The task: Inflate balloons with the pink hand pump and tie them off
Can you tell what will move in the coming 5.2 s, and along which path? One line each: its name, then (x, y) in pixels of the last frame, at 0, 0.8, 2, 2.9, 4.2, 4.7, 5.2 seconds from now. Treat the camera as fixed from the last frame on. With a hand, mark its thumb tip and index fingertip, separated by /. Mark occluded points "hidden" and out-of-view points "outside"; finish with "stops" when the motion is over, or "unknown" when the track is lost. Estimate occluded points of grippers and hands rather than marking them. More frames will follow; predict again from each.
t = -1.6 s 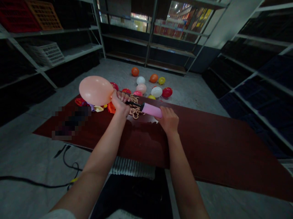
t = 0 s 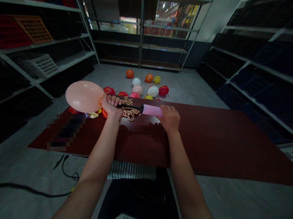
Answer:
peach balloon: (85, 97) (88, 91) (79, 98) (93, 95) (92, 97) (87, 97) (75, 99)
pink hand pump: (147, 109) (146, 114) (152, 111) (141, 113) (144, 114) (141, 112) (153, 110)
left hand: (105, 91)/(108, 104) (112, 94)/(114, 106) (104, 94)/(106, 103) (113, 92)/(117, 106) (115, 95)/(119, 108) (112, 93)/(115, 106) (102, 93)/(105, 103)
right hand: (158, 113)/(160, 106) (154, 121)/(158, 117) (163, 114)/(165, 108) (149, 117)/(151, 112) (152, 119)/(154, 115) (150, 116)/(152, 111) (162, 114)/(164, 109)

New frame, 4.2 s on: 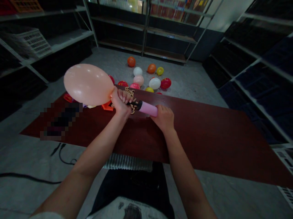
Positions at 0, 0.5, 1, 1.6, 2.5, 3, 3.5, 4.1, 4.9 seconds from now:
peach balloon: (89, 85) (83, 85) (70, 85) (101, 23) (75, 50) (15, 28) (57, 31) (62, 45) outside
pink hand pump: (145, 108) (142, 105) (155, 104) (151, 101) (139, 82) (153, 82) (154, 83) (144, 80) (157, 76)
left hand: (116, 84)/(119, 99) (112, 81)/(115, 97) (101, 81)/(104, 93) (131, 55)/(129, 69) (110, 52)/(111, 67) (79, 40)/(83, 59) (103, 42)/(106, 62) (109, 48)/(115, 68) (68, 33)/(80, 56)
right hand: (153, 113)/(156, 110) (152, 110)/(153, 105) (164, 108)/(166, 104) (152, 111)/(158, 109) (146, 94)/(151, 86) (160, 94)/(161, 84) (161, 96)/(160, 85) (152, 89)/(154, 81) (163, 85)/(166, 76)

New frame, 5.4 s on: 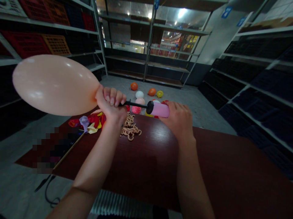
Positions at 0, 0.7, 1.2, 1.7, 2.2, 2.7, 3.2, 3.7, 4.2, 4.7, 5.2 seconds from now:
peach balloon: (56, 85) (77, 84) (51, 77) (39, 77) (77, 83) (70, 78) (38, 75) (52, 87) (85, 85) (77, 84) (36, 81)
pink hand pump: (155, 109) (146, 110) (152, 110) (154, 109) (148, 111) (147, 111) (158, 111) (159, 110) (148, 113) (146, 113) (153, 112)
left hand: (97, 80)/(107, 100) (108, 80)/(117, 102) (94, 73)/(104, 98) (78, 78)/(86, 96) (113, 81)/(121, 104) (110, 78)/(116, 101) (96, 77)/(102, 98) (95, 82)/(101, 98) (116, 86)/(121, 103) (112, 83)/(114, 100) (88, 77)/(91, 95)
right hand: (160, 112)/(165, 107) (151, 115)/(155, 108) (155, 116)/(159, 108) (158, 115)/(161, 107) (152, 116)/(156, 109) (147, 119)/(152, 109) (158, 116)/(163, 110) (160, 115)/(167, 109) (151, 117)/(158, 113) (147, 120)/(155, 114) (155, 120)/(161, 112)

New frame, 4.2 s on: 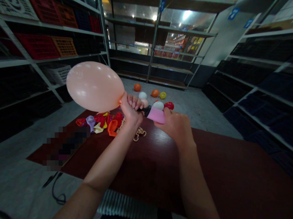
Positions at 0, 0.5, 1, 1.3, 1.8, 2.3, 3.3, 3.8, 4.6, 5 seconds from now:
peach balloon: (95, 86) (88, 85) (53, 82) (53, 80) (83, 85) (66, 75) (49, 84) (82, 87) (50, 79) (52, 89)
pink hand pump: (155, 114) (152, 114) (160, 113) (166, 113) (157, 115) (154, 113) (167, 111) (154, 113) (163, 112) (166, 110)
left hand: (124, 87)/(128, 104) (120, 85)/(122, 101) (98, 78)/(101, 95) (101, 80)/(106, 98) (122, 85)/(131, 106) (112, 77)/(121, 101) (96, 79)/(106, 102) (120, 85)/(129, 105) (96, 81)/(102, 97) (96, 83)/(103, 99)
right hand: (157, 119)/(164, 115) (153, 121)/(161, 115) (161, 121)/(167, 114) (166, 118)/(170, 110) (158, 119)/(165, 113) (154, 120)/(161, 114) (166, 115)/(172, 108) (156, 117)/(162, 112) (163, 118)/(167, 109) (166, 115)/(171, 107)

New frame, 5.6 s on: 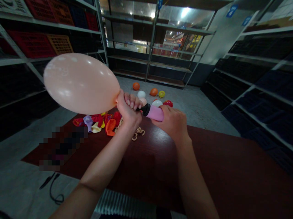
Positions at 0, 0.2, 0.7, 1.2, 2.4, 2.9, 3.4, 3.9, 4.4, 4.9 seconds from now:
peach balloon: (81, 83) (82, 82) (35, 74) (34, 81) (80, 91) (52, 83) (82, 89) (81, 85) (39, 84) (53, 87)
pink hand pump: (152, 112) (148, 111) (156, 112) (159, 111) (153, 113) (160, 110) (152, 112) (150, 112) (153, 111) (155, 110)
left hand: (119, 83)/(127, 104) (114, 78)/(122, 100) (85, 74)/(94, 94) (82, 75)/(91, 95) (116, 89)/(117, 99) (101, 82)/(104, 97) (122, 87)/(127, 104) (119, 86)/(122, 100) (89, 78)/(94, 94) (97, 82)/(104, 96)
right hand: (153, 116)/(158, 111) (148, 117)/(155, 108) (157, 119)/(160, 110) (158, 118)/(163, 108) (154, 120)/(158, 109) (161, 115)/(165, 107) (153, 116)/(158, 108) (149, 118)/(154, 109) (153, 118)/(158, 109) (159, 115)/(161, 108)

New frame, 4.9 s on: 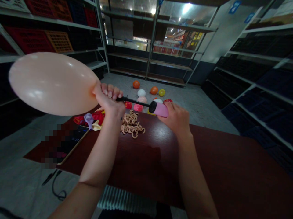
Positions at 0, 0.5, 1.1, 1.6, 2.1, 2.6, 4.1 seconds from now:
peach balloon: (54, 84) (88, 91) (66, 82) (44, 75) (67, 72) (77, 82) (73, 80)
pink hand pump: (157, 108) (150, 109) (155, 109) (158, 109) (154, 111) (150, 108) (153, 111)
left hand: (98, 79)/(105, 94) (124, 88)/(128, 101) (105, 81)/(109, 94) (90, 76)/(97, 92) (121, 81)/(129, 102) (118, 80)/(121, 98) (118, 82)/(128, 102)
right hand: (160, 113)/(162, 106) (155, 114)/(156, 107) (157, 114)/(160, 105) (158, 114)/(162, 107) (153, 115)/(158, 107) (149, 115)/(154, 104) (153, 115)/(157, 106)

